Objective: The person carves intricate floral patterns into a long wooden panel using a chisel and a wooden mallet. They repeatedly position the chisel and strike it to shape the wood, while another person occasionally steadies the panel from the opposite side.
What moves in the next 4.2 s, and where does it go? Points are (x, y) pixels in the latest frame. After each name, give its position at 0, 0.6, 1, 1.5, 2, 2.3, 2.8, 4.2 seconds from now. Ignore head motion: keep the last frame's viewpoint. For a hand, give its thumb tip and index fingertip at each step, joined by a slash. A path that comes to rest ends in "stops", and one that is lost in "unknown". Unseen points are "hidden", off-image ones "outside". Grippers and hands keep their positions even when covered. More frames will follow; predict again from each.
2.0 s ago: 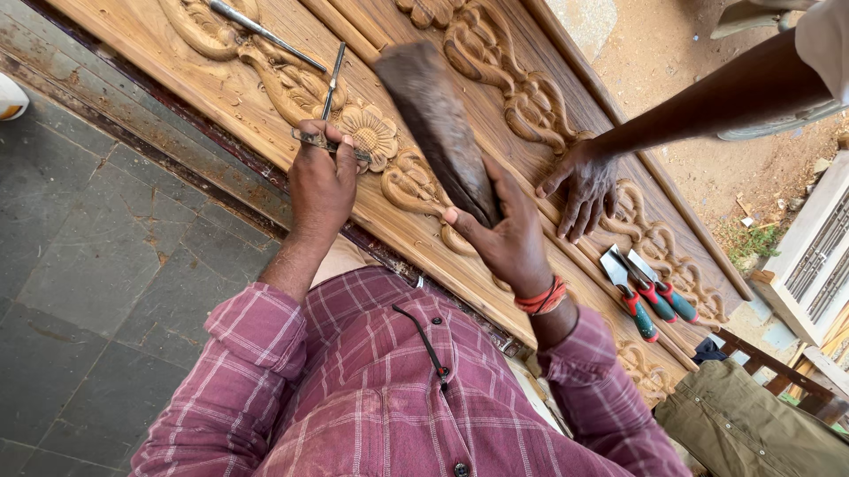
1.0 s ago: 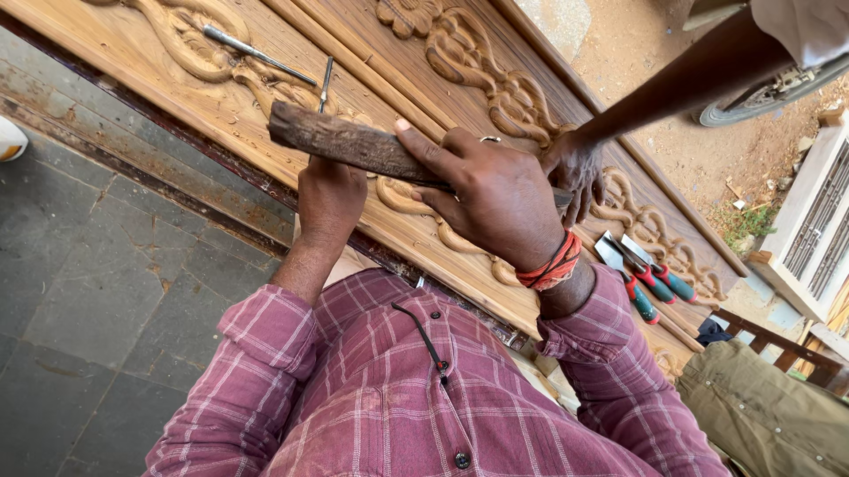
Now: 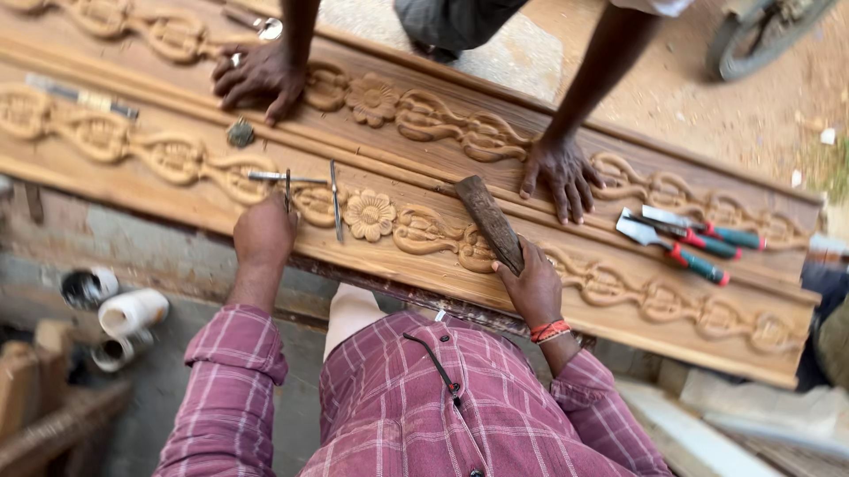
dark wooden mallet: (492, 225) (503, 225) (512, 228) (544, 249) stops
thin steel carving chisel: (288, 192) (346, 182) (351, 170) (345, 207) (318, 224) (313, 230) (294, 227) (317, 221)
left hand: (297, 214)/(280, 203) (360, 197)/(334, 198) (342, 194)/(331, 192) (338, 228)/(339, 225) (328, 237)/(321, 237) (327, 243)/(327, 240) (309, 238)/(319, 231) (326, 215)/(332, 219)
right hand: (493, 266)/(521, 238) (495, 249)/(534, 230) (501, 246)/(542, 229) (483, 230)/(488, 229) (483, 206)/(492, 209) (484, 186)/(493, 187) (513, 130)/(508, 114) (513, 170)/(495, 162)

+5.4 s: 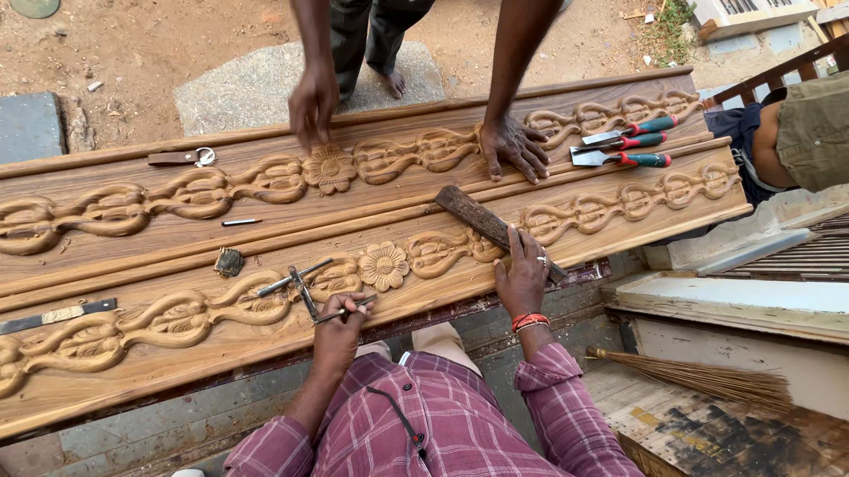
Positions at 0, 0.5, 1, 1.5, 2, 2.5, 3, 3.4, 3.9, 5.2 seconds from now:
dark wooden mallet: (496, 231) (492, 220) (482, 273) (418, 375) (405, 383) (413, 389) (411, 389) (406, 366) (411, 362) (404, 369)
thin steel carving chisel: (345, 309) (378, 304) (383, 320) (387, 319) (386, 325) (387, 328) (385, 328) (387, 317) (392, 304) (396, 299)
left hand: (365, 307)/(358, 309) (372, 326)/(390, 311) (379, 330)/(398, 312) (378, 331)/(401, 314) (382, 331)/(402, 313) (384, 331)/(401, 313) (384, 325)/(400, 308) (387, 313)/(401, 296) (393, 303)/(405, 285) (394, 296)/(408, 282)
right hand: (498, 263)/(514, 227) (506, 255)/(519, 219) (485, 312)/(506, 299) (451, 391)/(462, 362) (446, 395)/(446, 360) (447, 391)/(440, 355) (455, 375)/(442, 349) (440, 378)/(443, 344) (431, 372)/(442, 340) (421, 365)/(443, 339)

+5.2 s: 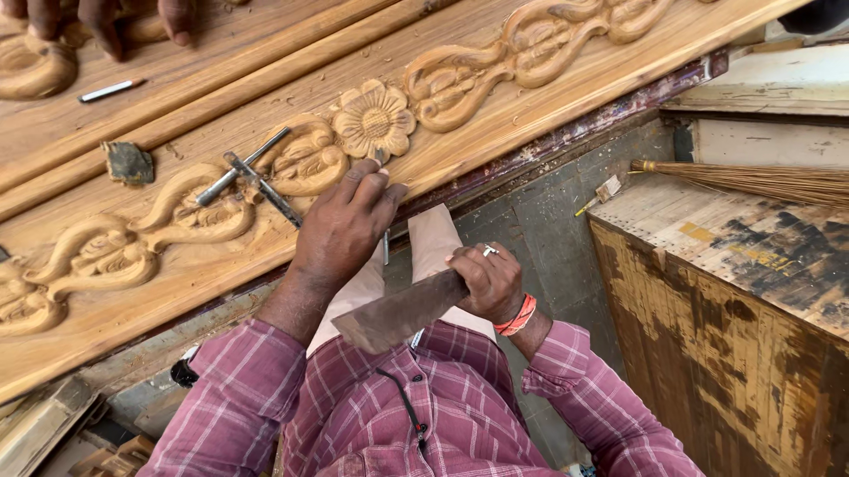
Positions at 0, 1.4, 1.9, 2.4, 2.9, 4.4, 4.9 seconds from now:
dark wooden mallet: (409, 309) (392, 317) (393, 298) (402, 258) (499, 242) (439, 191) (453, 211)
thin steel carving chisel: (385, 212) (381, 205) (379, 203) (355, 205) (328, 207) hidden (393, 70)
left hand: (382, 209)/(397, 185) (381, 205)/(399, 176) (374, 205)/(397, 175) (361, 192)/(386, 170) (361, 198)/(355, 175) (317, 147)/(339, 127) (437, 138)/(418, 142)
right hand: (434, 284)/(457, 254) (426, 285)/(447, 256) (418, 293)/(446, 252) (430, 291)/(455, 254) (483, 288)/(500, 278) (411, 238)/(434, 228) (407, 219)/(420, 225)

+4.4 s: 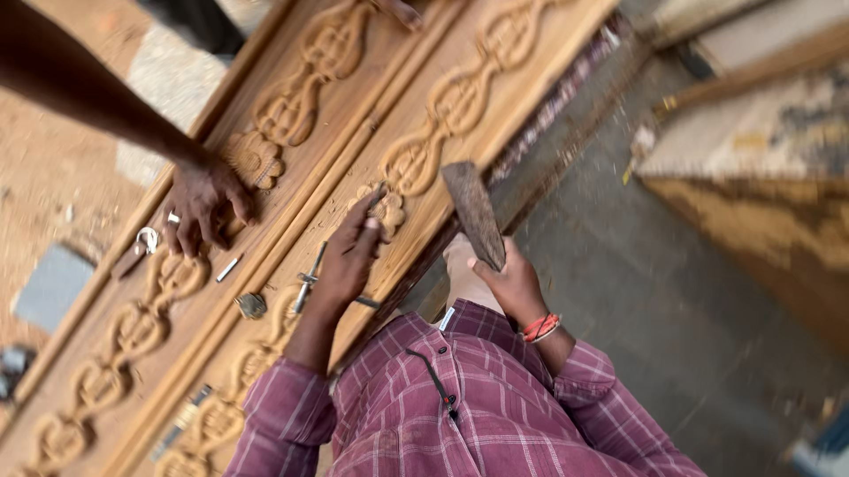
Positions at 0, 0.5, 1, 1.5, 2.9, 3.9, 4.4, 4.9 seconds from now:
dark wooden mallet: (475, 219) (491, 227) (474, 227) (475, 228) (465, 219) (466, 213) stops
thin steel carving chisel: hidden (398, 156) (396, 150) (395, 149) (394, 144) (390, 140) (388, 135) (386, 130)
left hand: (373, 225)/(381, 207) (444, 180)/(434, 190) (436, 165)/(427, 175) (433, 164)/(425, 178) (435, 165)/(429, 177) (434, 151)/(423, 169) (433, 140)/(423, 160) (434, 143)/(422, 159)
right hand: (471, 262)/(487, 249) (459, 248)/(472, 250) (433, 253)/(455, 251) (427, 252)/(455, 242) (413, 234)/(434, 231) (416, 230)/(438, 224) (416, 233)/(442, 227) (420, 242)/(451, 232)

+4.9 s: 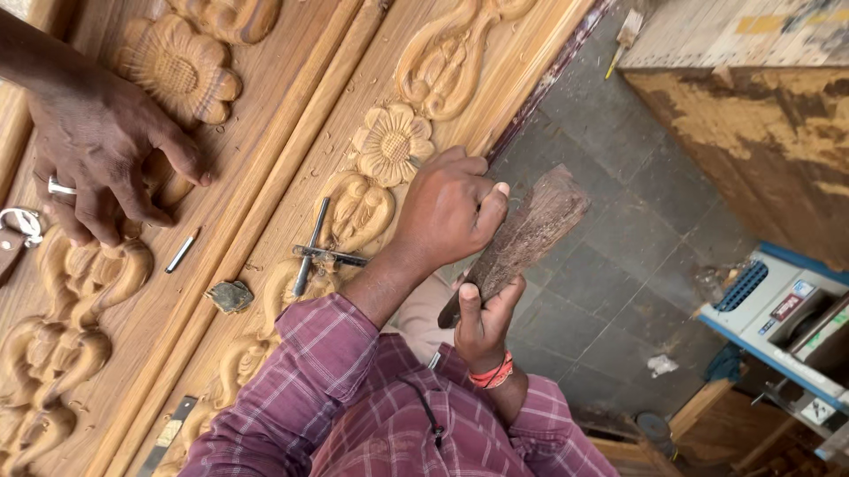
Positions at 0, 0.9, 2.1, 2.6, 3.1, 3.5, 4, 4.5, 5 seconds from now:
dark wooden mallet: (520, 242) (550, 262) (484, 299) (488, 314) (488, 307) (497, 303) (512, 306) (497, 270) (569, 307)
thin steel carving chisel: (427, 172) (447, 187) (435, 184) (434, 177) (432, 171) (431, 179) (434, 179) (383, 231) (325, 290)
left hand: (504, 197)/(483, 213) (508, 235)/(489, 240) (492, 242)/(463, 247) (487, 244)/(459, 249) (488, 237)/(462, 245) (489, 229)/(459, 240) (498, 231)/(465, 242) (492, 226)/(467, 232) (295, 241)/(312, 225)
right hand: (476, 292)/(505, 265) (487, 299)/(524, 281) (458, 295)/(496, 270) (450, 290)/(494, 270) (452, 288)/(496, 263) (457, 291)/(483, 267) (465, 293)/(470, 290) (473, 293)/(500, 270) (536, 318)/(545, 301)

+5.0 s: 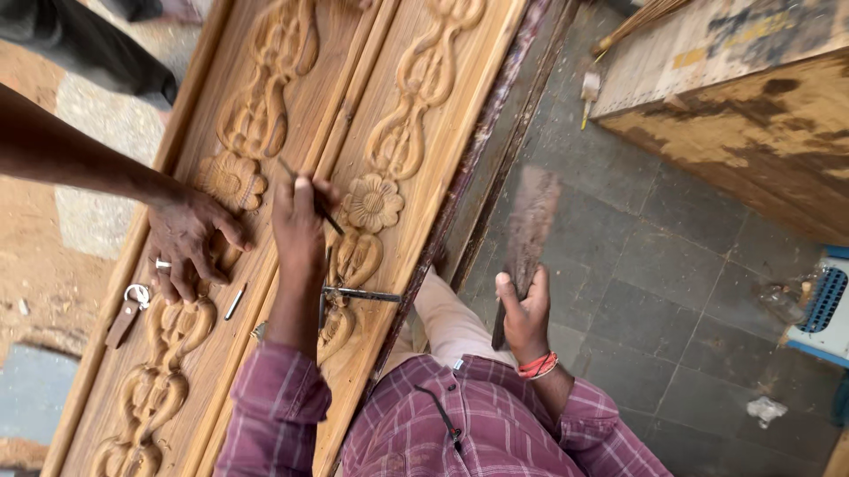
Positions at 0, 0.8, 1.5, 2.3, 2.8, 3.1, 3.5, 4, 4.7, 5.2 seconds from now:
dark wooden mallet: (524, 252) (514, 242) (451, 123) (495, 86) stops
thin steel carving chisel: (312, 196) (322, 301) (328, 330) hidden hidden (325, 365) stops
dark flat metal chisel: (361, 294) (361, 294) (361, 294) (385, 260) (476, 156) (444, 150) (463, 153) (461, 164) (468, 159) (444, 179)
left hand: (297, 177)/(313, 177) (336, 281)/(331, 267) (335, 320)/(326, 313) (344, 311)/(331, 298) (370, 290)/(359, 277) (373, 290)/(365, 276) (368, 294)/(365, 280) (364, 296)/(363, 278) (361, 289)/(362, 276) (361, 285)/(361, 273)
right hand: (502, 276)/(512, 268) (494, 262)/(508, 231) (477, 136)/(466, 98) (414, 289)/(387, 264) (470, 164)/(474, 156) (434, 168)/(439, 161) (449, 167)/(459, 164) (449, 171)/(454, 171) (448, 167)/(446, 167) (429, 185)/(428, 182)

